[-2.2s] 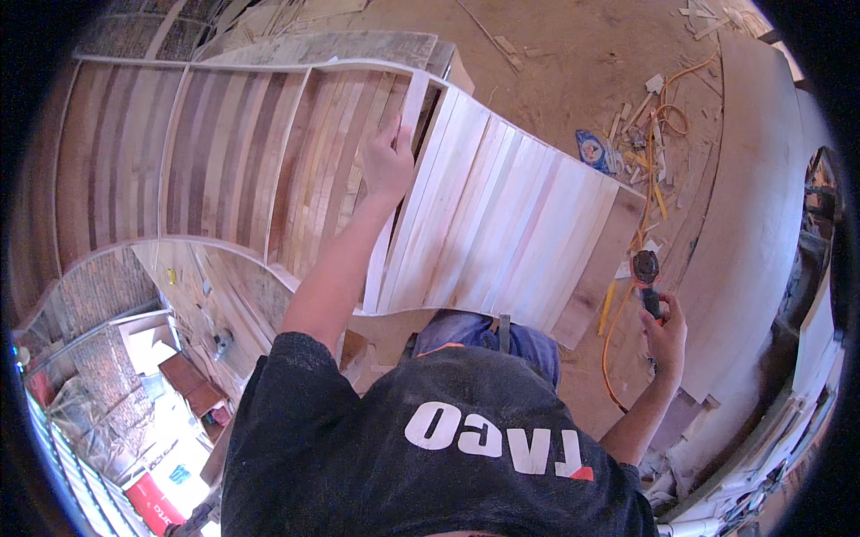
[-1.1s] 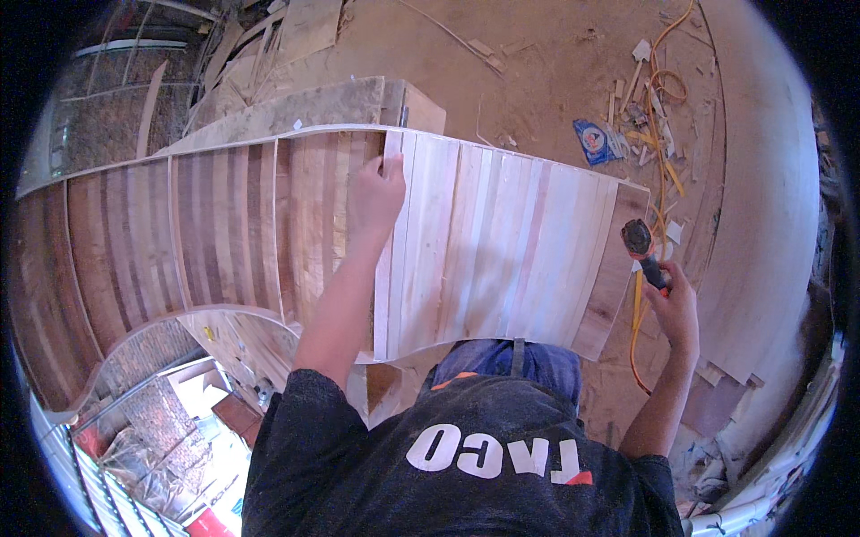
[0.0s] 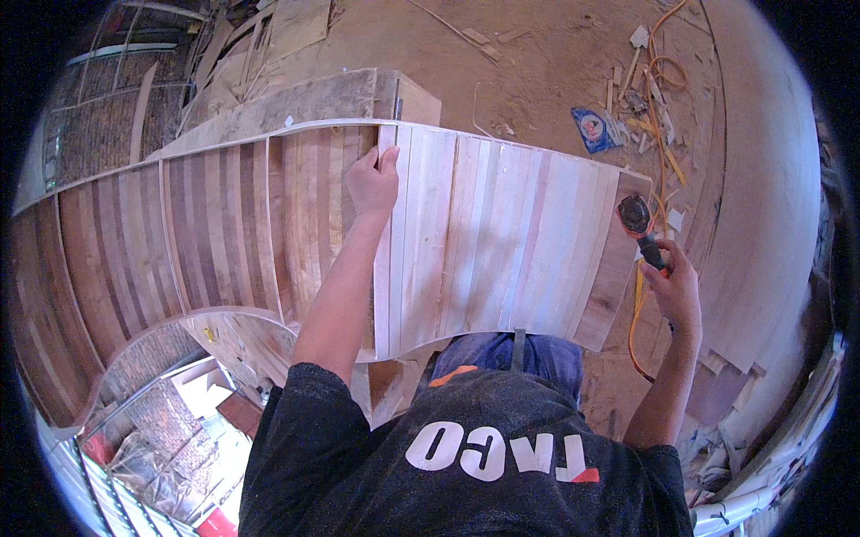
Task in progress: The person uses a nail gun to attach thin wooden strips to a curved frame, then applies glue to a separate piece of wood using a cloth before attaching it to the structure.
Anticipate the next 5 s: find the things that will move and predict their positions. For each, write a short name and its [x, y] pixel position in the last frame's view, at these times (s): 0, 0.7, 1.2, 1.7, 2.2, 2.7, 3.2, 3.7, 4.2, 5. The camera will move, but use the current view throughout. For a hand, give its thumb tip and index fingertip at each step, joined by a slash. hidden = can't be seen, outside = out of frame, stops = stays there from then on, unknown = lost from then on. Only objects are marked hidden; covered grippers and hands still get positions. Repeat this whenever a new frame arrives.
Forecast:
orange pneumatic nail gun: [640, 227] [635, 222] [640, 228] [632, 224] [685, 143] [514, 41] [442, 75] [439, 78] [446, 81] [487, 73]
thin pale wooden strip: [382, 242] [384, 244] [383, 240] [383, 240] [387, 242] [396, 232] stops
left hand: [396, 150]/[388, 162] [395, 139]/[388, 158] [383, 123]/[379, 139] [383, 123]/[381, 136] [400, 171]/[393, 175] [400, 176]/[393, 178] [403, 178]/[394, 181] [403, 180]/[395, 178] [403, 180]/[395, 179] [399, 232]/[380, 222]
right hand: [647, 268]/[659, 246] [643, 263]/[653, 240] [647, 268]/[657, 246] [642, 264]/[652, 243] [693, 189]/[696, 144] [511, 44]/[520, 46] [426, 74]/[451, 80] [422, 77]/[447, 79] [429, 79]/[455, 81] [473, 82]/[489, 76]

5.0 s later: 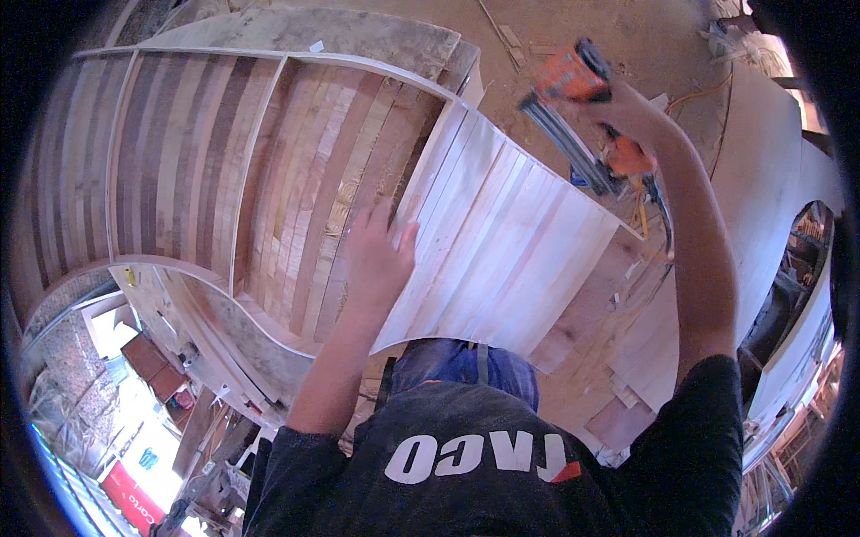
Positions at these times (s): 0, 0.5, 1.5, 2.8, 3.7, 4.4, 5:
orange pneumatic nail gun: [583, 105] [644, 165] [438, 71] [538, 212] [607, 416] [537, 436] [527, 429]
thin pale wooden strip: [406, 215] [397, 232] [388, 241] [411, 221] [386, 248] stops
left hand: [417, 226]/[394, 207] [409, 243]/[391, 226] [420, 236]/[407, 222] [415, 244]/[397, 220] [363, 283]/[351, 272] [368, 306]/[360, 291] [362, 309]/[355, 293]
right hand: [569, 107]/[578, 106] [626, 173]/[635, 151] [438, 94]/[465, 62] [553, 250]/[574, 222] [587, 425]/[594, 423] [520, 439]/[524, 441] [510, 431]/[512, 434]

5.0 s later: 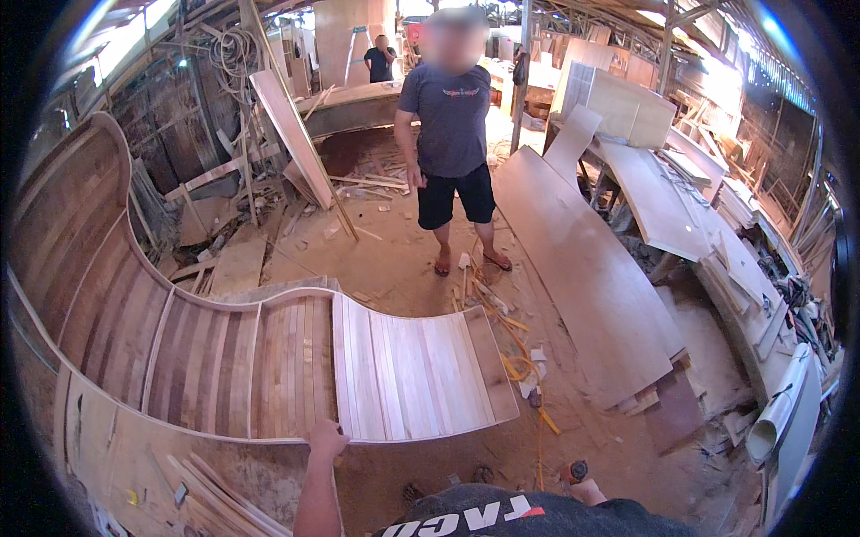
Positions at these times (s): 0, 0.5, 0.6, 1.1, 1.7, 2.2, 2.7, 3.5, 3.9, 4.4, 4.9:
orange pneumatic nail gun: [575, 474] [566, 472] [563, 472] [562, 476] [560, 476] [563, 465] [571, 467] [578, 464] [579, 464] [584, 475] [553, 458]
left hand: [347, 438]/[339, 433] [342, 440]/[333, 435] [340, 440]/[331, 434] [337, 440]/[331, 434] [328, 450]/[324, 448] [337, 436]/[333, 435] [340, 433]/[333, 434] [340, 440]/[335, 442] [336, 439]/[333, 442] [339, 438]/[330, 439] [345, 435]/[339, 434]
right hand: [565, 489]/[573, 492] [557, 490]/[567, 486] [555, 491]/[564, 485] [552, 487]/[559, 487] [552, 491]/[562, 491] [555, 476]/[565, 478] [563, 480]/[567, 480] [571, 477]/[578, 475] [572, 478]/[577, 476] [579, 490]/[582, 489] [553, 462]/[547, 448]

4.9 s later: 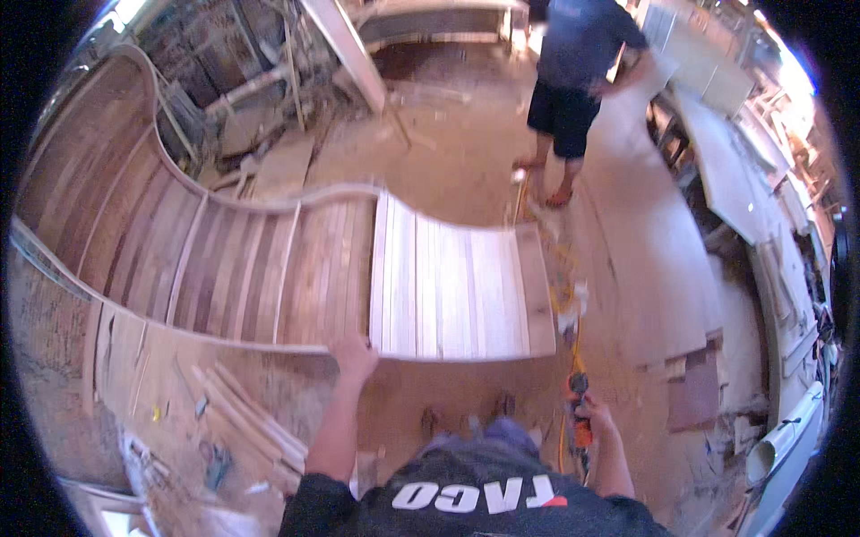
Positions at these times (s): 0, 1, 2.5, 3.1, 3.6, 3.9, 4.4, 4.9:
orange pneumatic nail gun: [579, 407] [574, 380] [557, 391] [556, 389] [556, 392] [558, 393] [556, 391] [553, 388]
right hand: [579, 411]/[576, 393] [570, 391]/[575, 371] [553, 404]/[560, 380] stops

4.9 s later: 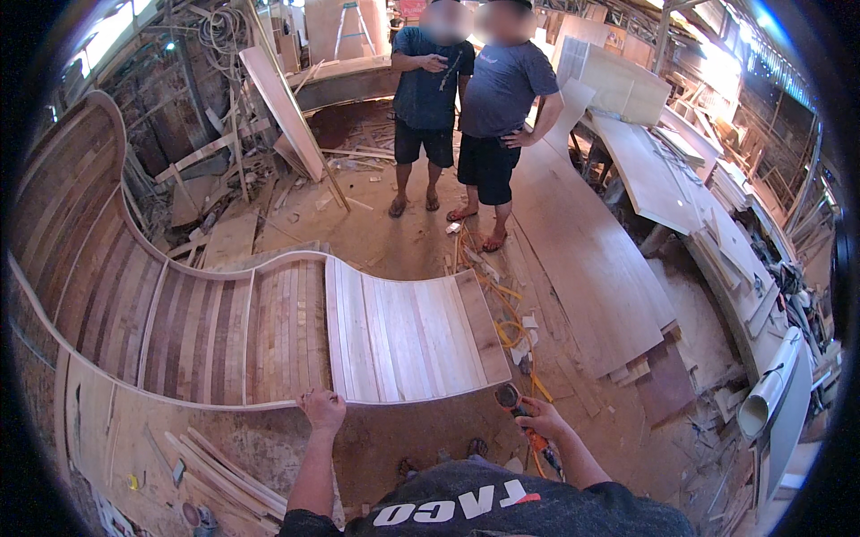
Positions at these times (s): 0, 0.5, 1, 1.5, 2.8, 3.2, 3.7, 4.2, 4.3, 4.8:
orange pneumatic nail gun: [517, 408] [515, 407] [514, 408] [514, 407] [506, 403] [499, 409] [460, 426] [405, 441] [393, 442] [375, 438]
right hand: [518, 422]/[520, 400] [514, 421]/[516, 398] [515, 421]/[517, 399] [511, 418]/[514, 396] [505, 417]/[507, 395] [498, 426]/[497, 402] [476, 444]/[471, 420] [422, 458]/[402, 432] [411, 455]/[393, 432] [394, 454]/[375, 428]

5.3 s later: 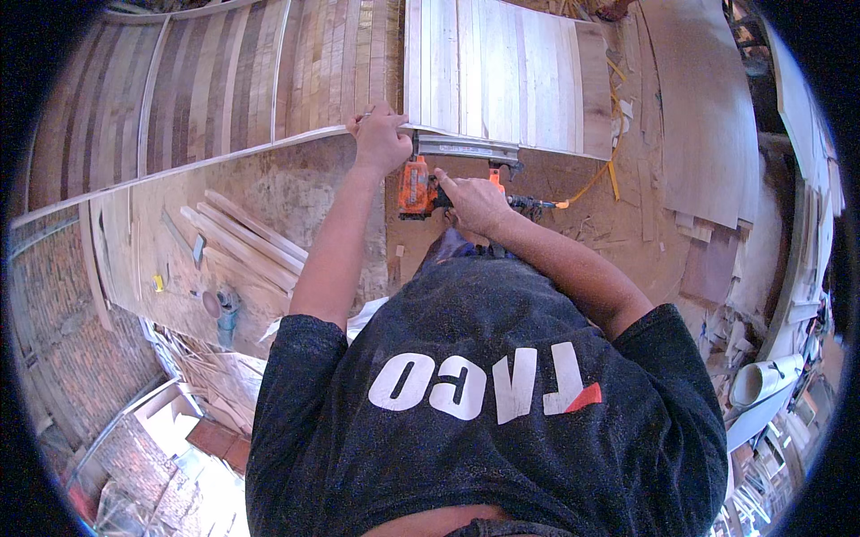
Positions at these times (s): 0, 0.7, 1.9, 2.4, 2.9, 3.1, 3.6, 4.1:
orange pneumatic nail gun: [438, 181] [439, 180] [427, 183] [438, 177] [529, 183] [578, 199] [612, 234] [644, 201]
left hand: [399, 138]/[408, 124] [399, 139]/[407, 124] [401, 140]/[407, 112] [406, 137]/[399, 87] [409, 117]/[401, 90] [412, 102]/[408, 88] [448, 87]/[442, 70] [475, 108]/[474, 102]
right hand: [457, 211]/[442, 170] [456, 210]/[444, 170] [452, 205]/[445, 177] [457, 208]/[442, 167] [532, 220]/[533, 176] [576, 232]/[586, 196] [610, 251]/[616, 234] [642, 215]/[647, 209]

